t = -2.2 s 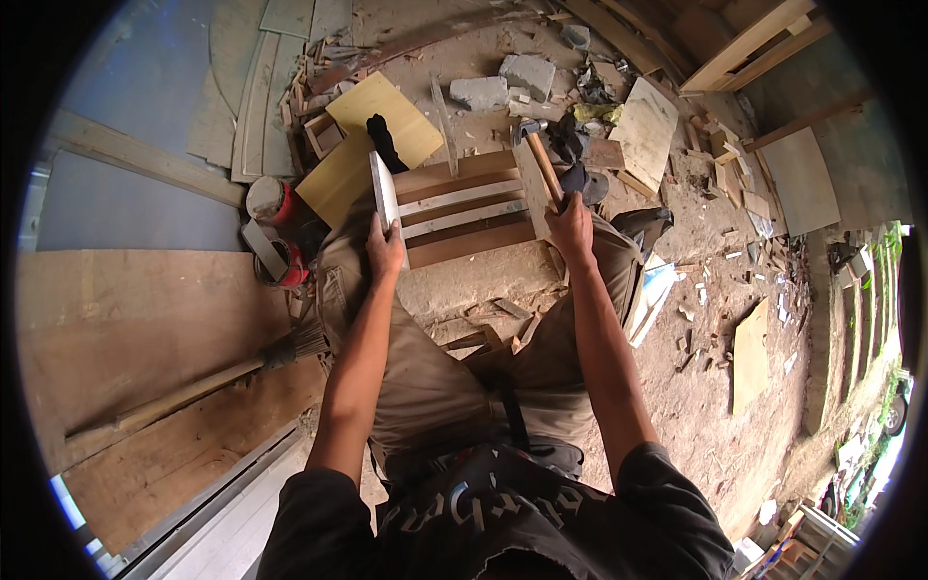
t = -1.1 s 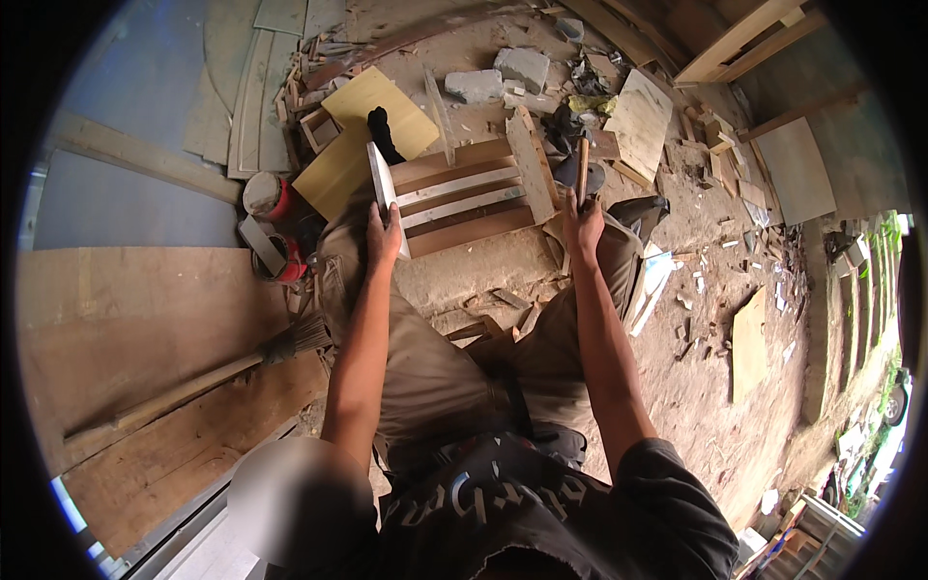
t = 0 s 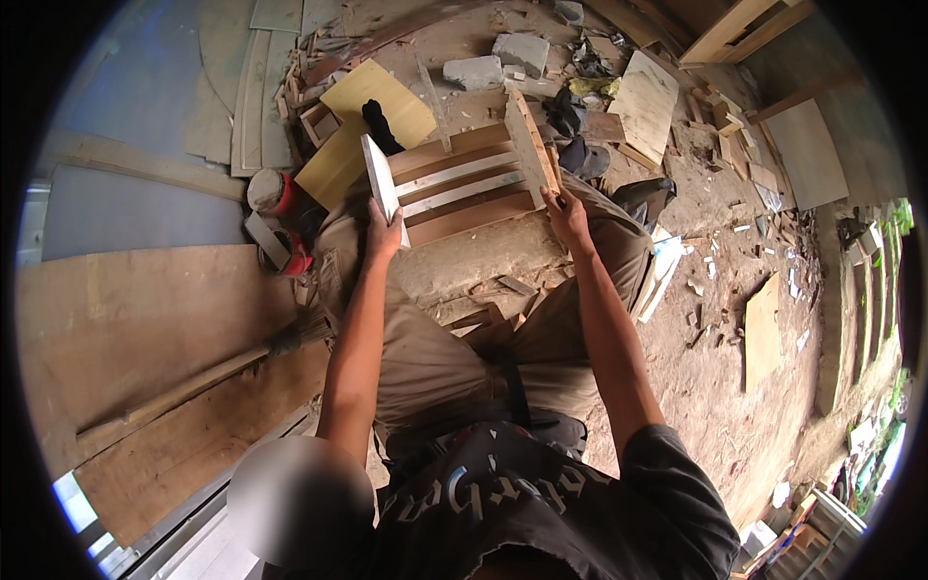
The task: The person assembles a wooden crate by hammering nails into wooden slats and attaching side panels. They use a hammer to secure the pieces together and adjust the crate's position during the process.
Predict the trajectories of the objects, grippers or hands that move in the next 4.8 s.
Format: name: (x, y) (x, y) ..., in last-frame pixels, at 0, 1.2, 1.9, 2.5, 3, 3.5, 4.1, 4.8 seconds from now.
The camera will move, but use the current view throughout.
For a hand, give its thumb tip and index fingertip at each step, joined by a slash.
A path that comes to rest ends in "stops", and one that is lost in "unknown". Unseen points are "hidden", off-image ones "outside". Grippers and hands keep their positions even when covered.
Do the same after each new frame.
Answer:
slatted wooden crate with yellow and white panels: (460, 180) (459, 180) (482, 149) (458, 126) (447, 137) (449, 146) (430, 151) (435, 133)
claw hammer with wooden handle: (555, 168) (554, 169) (586, 110) (497, 86) (472, 113) (620, 202) (601, 194) (542, 93)
left hand: (394, 208)/(370, 196) (394, 216)/(369, 195) (416, 211)/(411, 200) (429, 207)/(406, 207) (418, 100)/(436, 99) (422, 124)/(424, 111) (475, 102)/(457, 89) (416, 119)/(432, 122)
right hand: (544, 188)/(549, 185) (544, 191)/(552, 184) (567, 157)/(580, 133) (520, 169)/(512, 127) (512, 192)/(492, 163) (578, 243)/(573, 230) (562, 232)/(559, 225) (524, 88)/(517, 106)

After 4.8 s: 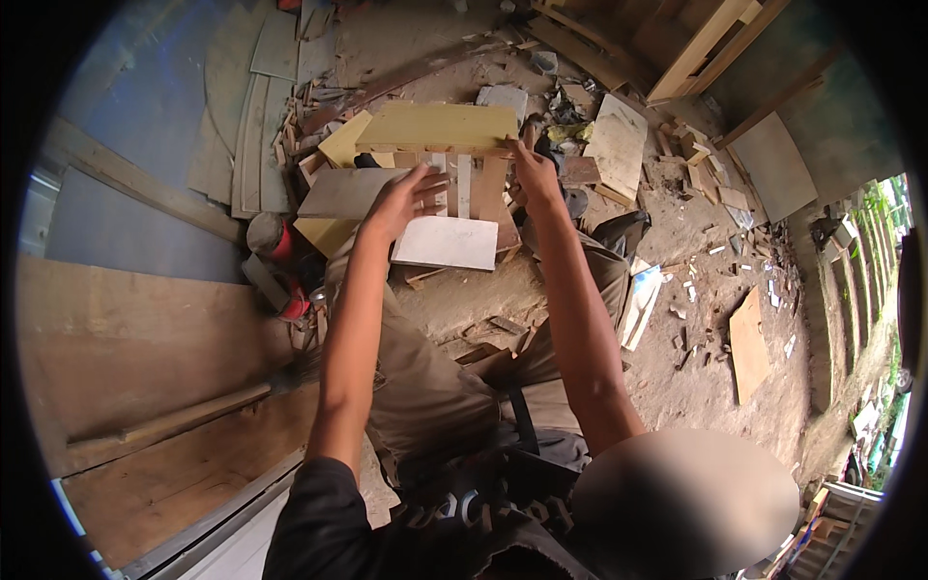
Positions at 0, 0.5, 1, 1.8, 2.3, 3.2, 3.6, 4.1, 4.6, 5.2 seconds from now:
claw hammer with wooden handle: (528, 142) (528, 137) (530, 139) (547, 156) (604, 180) (547, 157) (568, 166) (555, 178) (556, 193) (603, 204)
left hand: (421, 166)/(432, 170) (366, 197)/(374, 200) (387, 222)/(389, 220) (396, 226)/(406, 232) (383, 137)/(386, 129) (405, 162)/(365, 141) (405, 173)/(369, 151) (340, 230)/(338, 233) (416, 251)/(417, 243) (454, 220)/(459, 211)
right hand: (513, 137)/(506, 155) (514, 134)/(513, 156) (516, 146)/(513, 156) (536, 161)/(537, 177) (595, 184)/(595, 177) (526, 164)/(519, 176) (536, 175)/(542, 184) (549, 183)/(532, 205) (553, 196)/(540, 218) (594, 233)/(590, 228)

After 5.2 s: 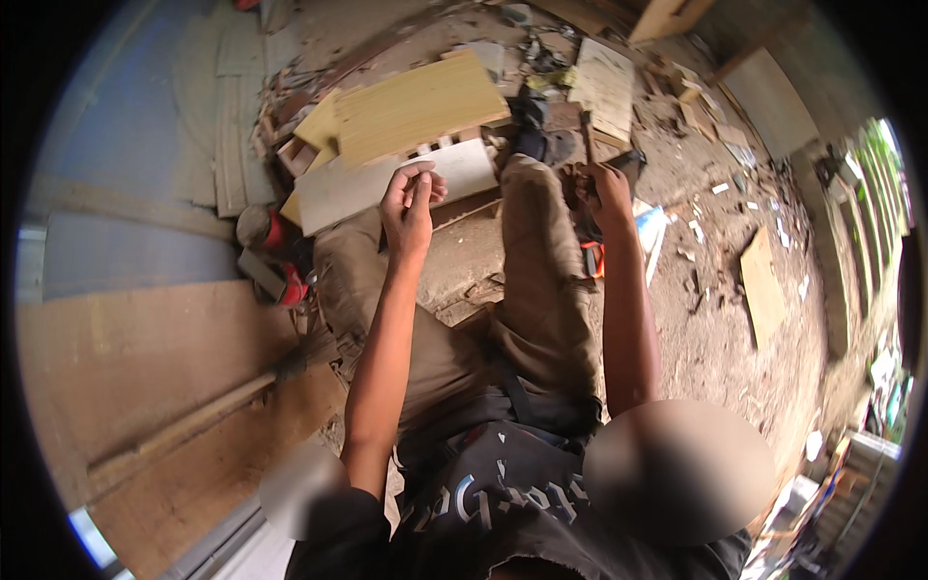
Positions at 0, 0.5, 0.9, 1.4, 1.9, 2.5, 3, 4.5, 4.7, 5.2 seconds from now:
slatted wooden crate with yellow and white panels: (410, 142) (410, 142) (410, 142) (410, 142) (410, 142) (406, 143) (460, 35) (495, 68) stops
claw hammer with wooden handle: (589, 142) (597, 269) (571, 292) (580, 285) hidden hidden hidden hidden hidden hidden
low brown wooden stool: (461, 207) (461, 207) (461, 207) (461, 207) (461, 207) (461, 207) (461, 207) (436, 191) (441, 193) (436, 187)
left hand: (427, 176)/(431, 167) (612, 196)/(615, 197) (600, 212)/(599, 218) (606, 214)/(604, 220) (548, 143)/(557, 146) (331, 210)/(338, 207) (368, 209)/(376, 211) (382, 245)/(387, 243) (382, 254)/(387, 252) (382, 253)/(381, 250)
right hand: (583, 173)/(579, 169) (598, 262)/(593, 271) (565, 303)/(565, 314) (586, 305)/(600, 307) (604, 169)/(607, 166) (480, 89)/(468, 95) (548, 23)/(537, 23) (470, 201)/(475, 193) (473, 208)/(475, 198) (478, 212)/(487, 194)

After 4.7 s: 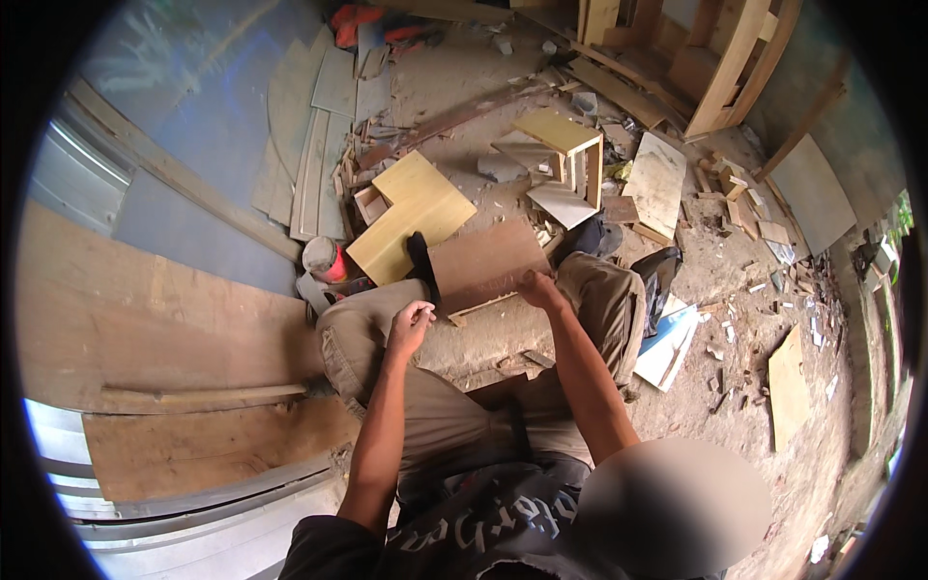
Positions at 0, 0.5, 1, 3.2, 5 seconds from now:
L-shaped yellow plywood panel: (406, 215) (406, 215) (406, 215) (451, 255) (496, 267)
low brown wooden stool: (489, 267) (489, 263) (482, 260) hidden (456, 243)
left hand: (429, 309)/(434, 308) (429, 309)/(429, 306) (414, 260)/(408, 261) (314, 224)/(326, 234) (436, 294)/(411, 283)
right hand: (516, 285)/(520, 277) (521, 290)/(532, 274) (533, 231)/(548, 228) (571, 245)/(545, 247) (562, 246)/(585, 230)

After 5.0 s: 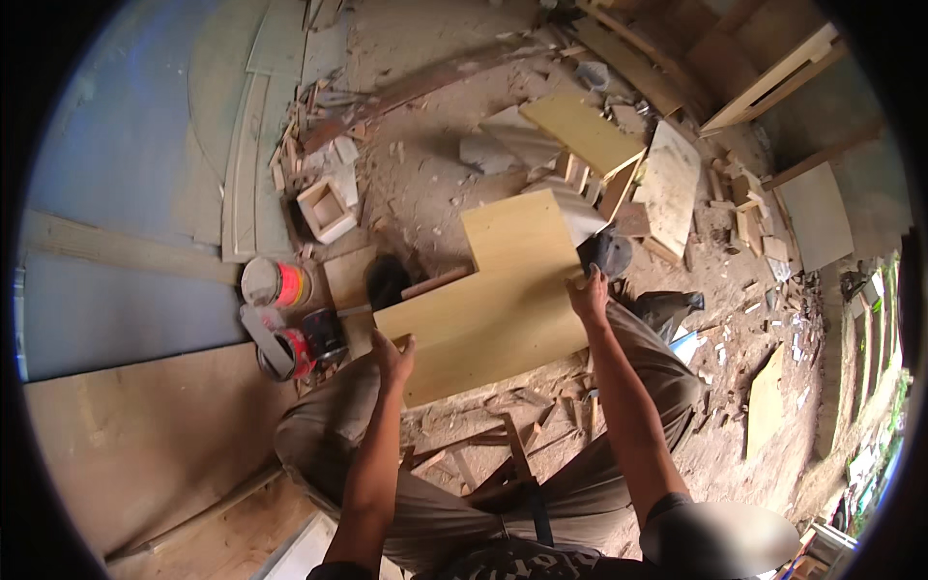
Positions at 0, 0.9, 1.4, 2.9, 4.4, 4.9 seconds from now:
slatted wooden crate with yellow and white panels: (576, 159) (571, 152) (636, 93) (486, 172) (448, 357) (427, 307)
L-shaped yellow plywood panel: (493, 307) (508, 301) (508, 301) (508, 301) (484, 338) (533, 319)
left hand: (417, 334)/(385, 319) (496, 312)/(468, 284) (487, 311)/(463, 283) (471, 247)/(460, 243) (411, 352)/(412, 350) (387, 348)/(398, 339)
right hand: (573, 279)/(602, 262) (622, 144)/(620, 152) (704, 151)/(725, 125) (589, 102)/(577, 107) (623, 285)/(606, 285) (545, 290)/(537, 284)

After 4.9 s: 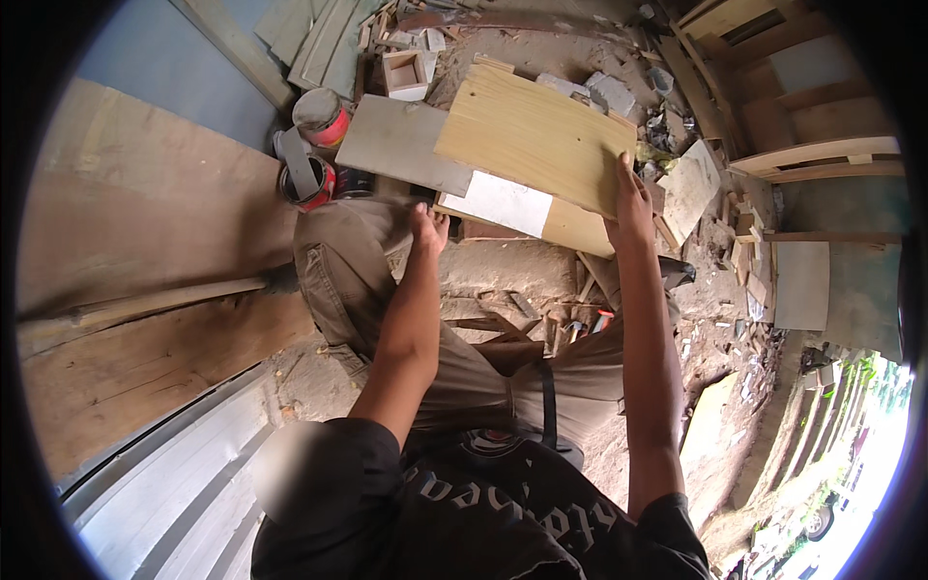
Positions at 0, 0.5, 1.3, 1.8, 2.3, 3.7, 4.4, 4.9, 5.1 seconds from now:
slatted wooden crate with yellow and white panels: (500, 152) (500, 158) (475, 156) (488, 162) (485, 157) (478, 122) (484, 107) (474, 112) (456, 112)
left hand: (416, 201)/(423, 202) (437, 205)/(435, 209) (429, 198)/(426, 200) (428, 200)/(428, 205) (431, 204)/(428, 207) (434, 188)/(421, 190) (435, 176)/(423, 176) (433, 151)/(423, 149) (430, 144)/(417, 142)
right hand: (625, 155)/(608, 160) (608, 145)/(596, 152) (606, 131)/(585, 140) (612, 146)/(590, 154) (610, 141)/(587, 147) (576, 102)/(570, 124) (586, 88)/(578, 109) (606, 111)/(577, 113) (568, 171)/(565, 172)

